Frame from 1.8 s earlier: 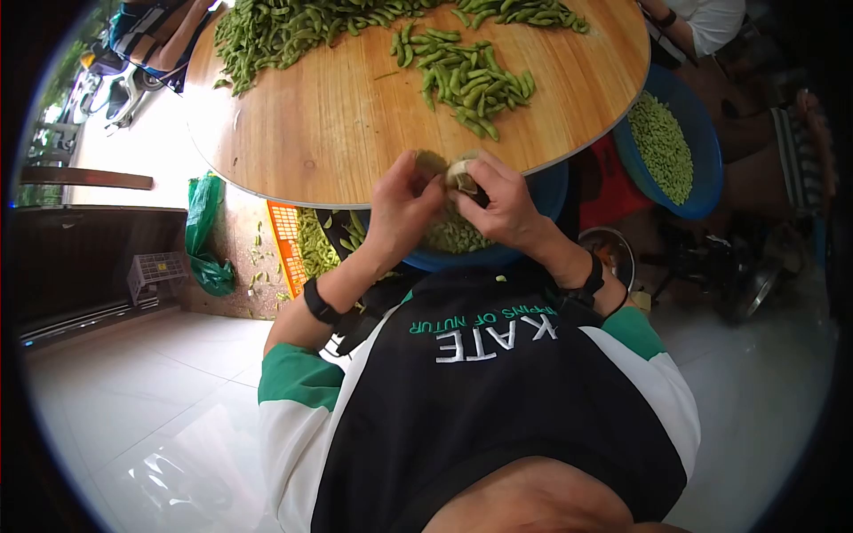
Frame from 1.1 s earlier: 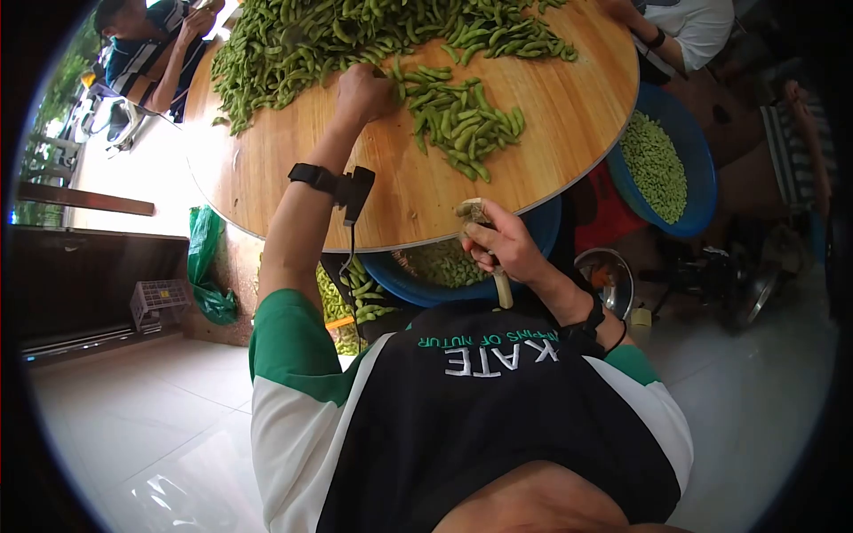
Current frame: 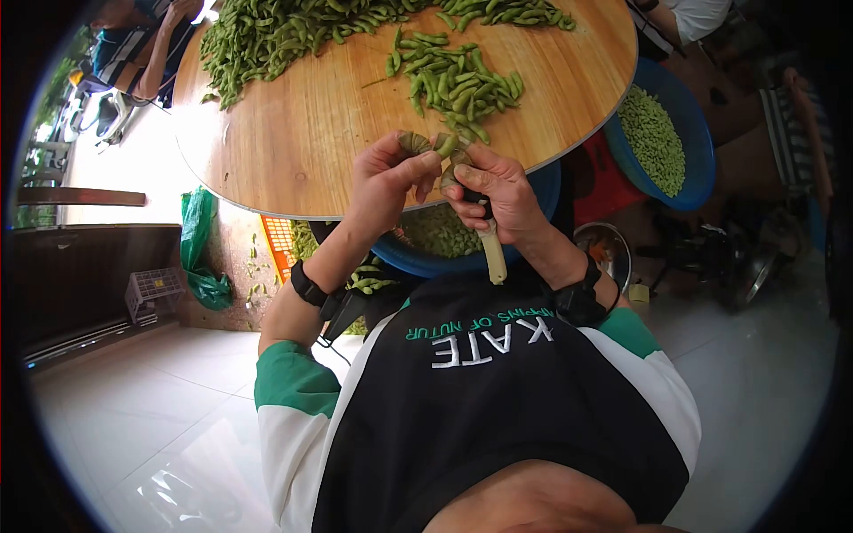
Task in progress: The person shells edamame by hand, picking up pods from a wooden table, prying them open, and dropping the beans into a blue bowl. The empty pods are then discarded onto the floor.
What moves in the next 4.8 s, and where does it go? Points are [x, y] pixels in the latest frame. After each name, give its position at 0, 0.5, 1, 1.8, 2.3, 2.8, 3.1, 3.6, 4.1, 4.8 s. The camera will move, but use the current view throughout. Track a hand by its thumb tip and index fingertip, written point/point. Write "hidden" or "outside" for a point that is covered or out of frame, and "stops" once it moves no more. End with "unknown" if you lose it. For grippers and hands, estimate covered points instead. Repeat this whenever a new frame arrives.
small knife with cream handle: [488, 229] [501, 231] [512, 232] [481, 185] [497, 192] [502, 211] [529, 215] [532, 214] [501, 229] [500, 227]
green edamame pod: [446, 147] [457, 149] [464, 142] [459, 193] [460, 201] hidden hidden hidden hidden hidden
green edamame pod: hidden hidden hidden hidden hidden hidden hidden [415, 101] [452, 151] [458, 154]
left hand: [430, 153]/[430, 152] [446, 171]/[436, 154] [444, 148]/[454, 154] [453, 212]/[443, 212] [437, 209]/[446, 200] [351, 233]/[345, 227] [420, 82]/[411, 70] [411, 114]/[417, 117] [438, 161]/[442, 167] [442, 161]/[447, 160]
right hand: [466, 167]/[439, 149] [477, 159]/[453, 148] [489, 167]/[471, 161] [468, 188]/[469, 169] [479, 187]/[479, 172] [480, 212]/[470, 206] [499, 180]/[494, 175] [519, 155]/[498, 131] [478, 170]/[451, 153] [479, 163]/[457, 150]

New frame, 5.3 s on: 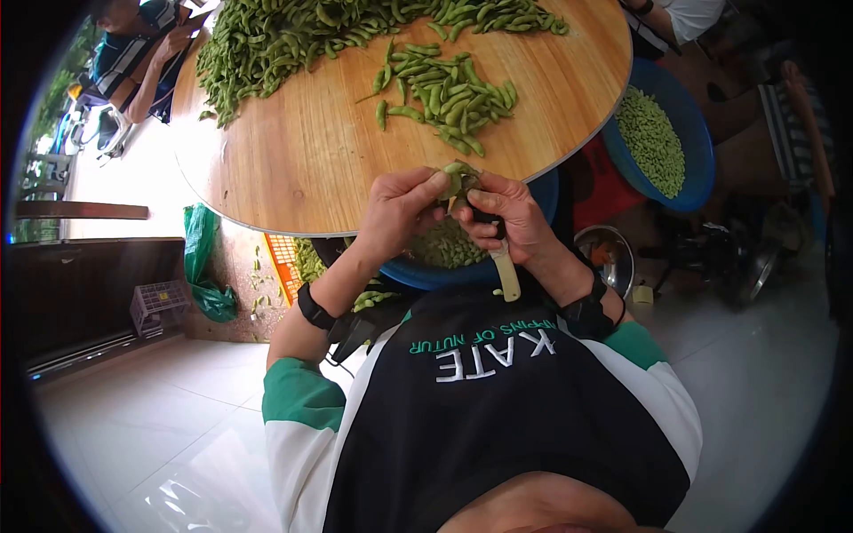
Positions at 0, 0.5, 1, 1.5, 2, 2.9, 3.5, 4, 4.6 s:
small knife with cream handle: [498, 247] [491, 208] [488, 226] [489, 231] [494, 251] [481, 258] [487, 258] [486, 261] [481, 214]
green edamame pod: [453, 179] [467, 195] [456, 213] [440, 231] hidden hidden hidden hidden hidden
green edamame pod: [381, 113] [381, 113] [381, 113] [381, 113] [381, 113] [436, 179] [445, 191] [448, 182] [458, 201]
left hand: [440, 178]/[446, 186] [457, 213]/[448, 216] [453, 222]/[448, 234] [417, 255]/[419, 248] [386, 132]/[373, 127] [425, 192]/[424, 195] [427, 192]/[432, 193] [438, 199]/[431, 191] [445, 223]/[438, 219]
right hand: [478, 192]/[460, 181] [476, 198]/[479, 180] [464, 226]/[464, 204] [470, 238]/[465, 225] [466, 211]/[451, 204] [459, 199]/[430, 178] [466, 206]/[435, 189] [467, 194]/[439, 178] [460, 210]/[465, 184]

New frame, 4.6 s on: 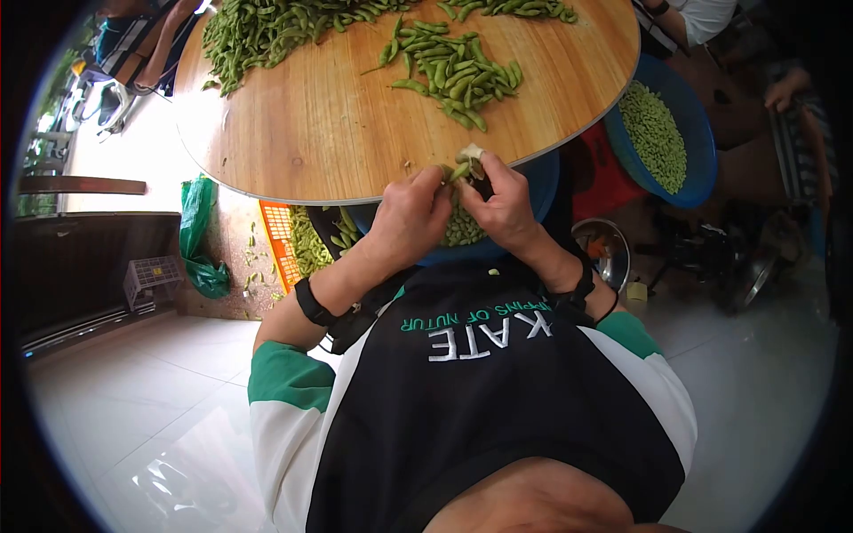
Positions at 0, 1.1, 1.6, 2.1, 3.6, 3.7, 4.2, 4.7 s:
small knife with cream handle: [481, 185] [488, 213] [481, 222] [483, 222] [490, 211] [485, 216] [500, 227] [493, 234]
green edamame pod: [411, 85] [447, 129] [441, 139] [447, 138] [463, 169] [460, 164] [445, 163] [449, 165]
left hand: [444, 192]/[438, 188] [428, 134]/[433, 144] [423, 147]/[428, 153] [428, 141]/[438, 142] [453, 181]/[450, 169] [459, 176]/[458, 159] [437, 170]/[440, 169] [443, 171]/[445, 170]
right hand: [460, 181]/[467, 154] [471, 150]/[446, 130] [461, 168]/[436, 143] [468, 158]/[447, 141] [467, 171]/[467, 162] [465, 171]/[463, 166] [465, 180]/[452, 156] [468, 180]/[444, 170]

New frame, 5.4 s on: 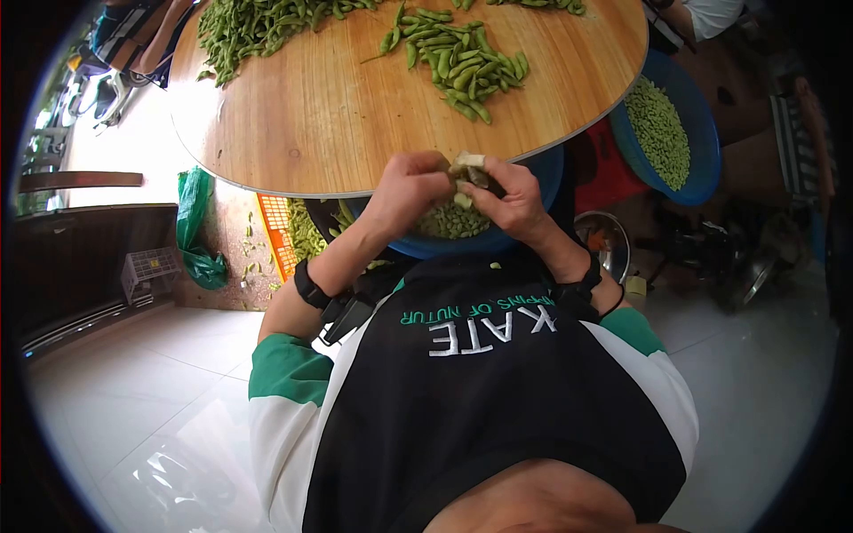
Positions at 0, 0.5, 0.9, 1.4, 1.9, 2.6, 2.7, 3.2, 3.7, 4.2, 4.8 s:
small knife with cream handle: [490, 185] [503, 210] [491, 211] [478, 205] [479, 219] [492, 223] [491, 224] [500, 211] [487, 171] [506, 212] [493, 207]
green edamame pod: [386, 43] [386, 43] [389, 37] [437, 118] [439, 133] [454, 139] [453, 134] [467, 148] [443, 186] hidden hidden
green edamame pod: hidden hidden hidden [426, 71] [426, 71] [426, 71] [426, 71] [426, 71] [426, 71] [435, 94] [447, 127]
left hand: [446, 178]/[447, 182] [336, 182]/[331, 170] [381, 40]/[372, 40] [417, 122]/[415, 121] [425, 142]/[416, 133] [442, 155]/[437, 136] [441, 153]/[438, 136] [450, 153]/[453, 161] [430, 208]/[430, 193] [410, 75]/[416, 60] [439, 139]/[439, 146]
right hand: [465, 190]/[460, 163] [490, 158]/[468, 151] [477, 156]/[455, 153] [456, 142]/[436, 135] [461, 159]/[432, 129] [472, 152]/[447, 131] [471, 149]/[447, 134] [461, 165]/[458, 152] [473, 169]/[477, 152] [477, 169]/[460, 154] [466, 153]/[442, 129]

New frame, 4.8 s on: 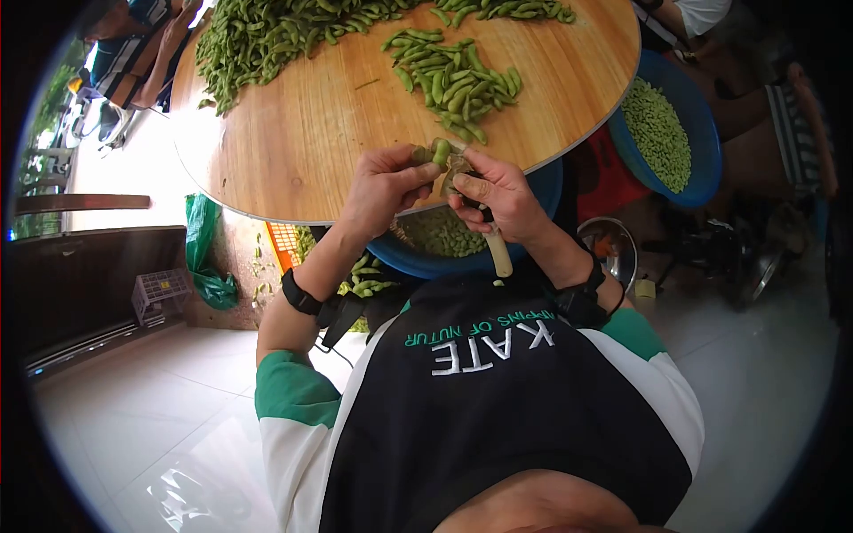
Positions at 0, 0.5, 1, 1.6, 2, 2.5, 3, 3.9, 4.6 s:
small knife with cream handle: [490, 231] [487, 244] [495, 247] [489, 245] [493, 238] [482, 206] [488, 193] [488, 235] [493, 241]
green edamame pod: [441, 153] [435, 164] [446, 175] [454, 159] [464, 162] [423, 225] hidden hidden hidden
left hand: [434, 165]/[434, 172] [432, 178]/[433, 179] [426, 180]/[437, 179] [445, 177]/[441, 164] [445, 182]/[443, 175] [400, 245]/[403, 232] [402, 77]/[388, 76] [434, 164]/[436, 170] [445, 173]/[443, 163]
right hand: [460, 179]/[436, 155] [456, 191]/[435, 178] [469, 193]/[439, 174] [472, 181]/[448, 158] [470, 184]/[454, 166] [468, 206]/[465, 193] [465, 198]/[458, 175] [469, 175]/[441, 153] [477, 169]/[455, 159]

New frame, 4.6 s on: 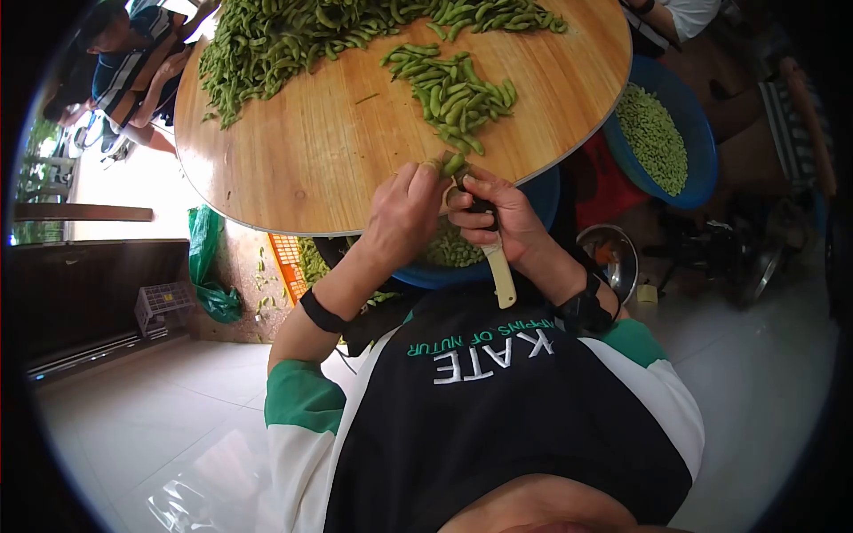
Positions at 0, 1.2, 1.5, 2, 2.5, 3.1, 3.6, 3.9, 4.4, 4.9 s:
small knife with cream handle: [492, 248] [481, 215] [480, 207] [487, 213] [488, 242] [498, 247] [497, 243] [493, 195] [478, 202] [488, 215]
green edamame pod: hidden hidden [387, 54] [422, 111] [446, 156] [448, 164] [454, 157] [465, 175] [457, 208] [458, 210]
left hand: [444, 183]/[442, 174] [348, 247]/[339, 238] [379, 57]/[379, 50] [408, 121]/[415, 130] [431, 169]/[434, 171] [443, 175]/[440, 166] [437, 163]/[447, 178] [450, 192]/[448, 201] [448, 222]/[445, 219] [445, 225]/[443, 204]
right hand: [475, 178]/[453, 170] [467, 218]/[463, 198] [459, 214]/[456, 192] [464, 158]/[447, 132] [462, 188]/[437, 158] [476, 178]/[457, 163] [477, 187]/[454, 170] [469, 185]/[477, 160] [472, 206]/[472, 190] [466, 219]/[475, 198]

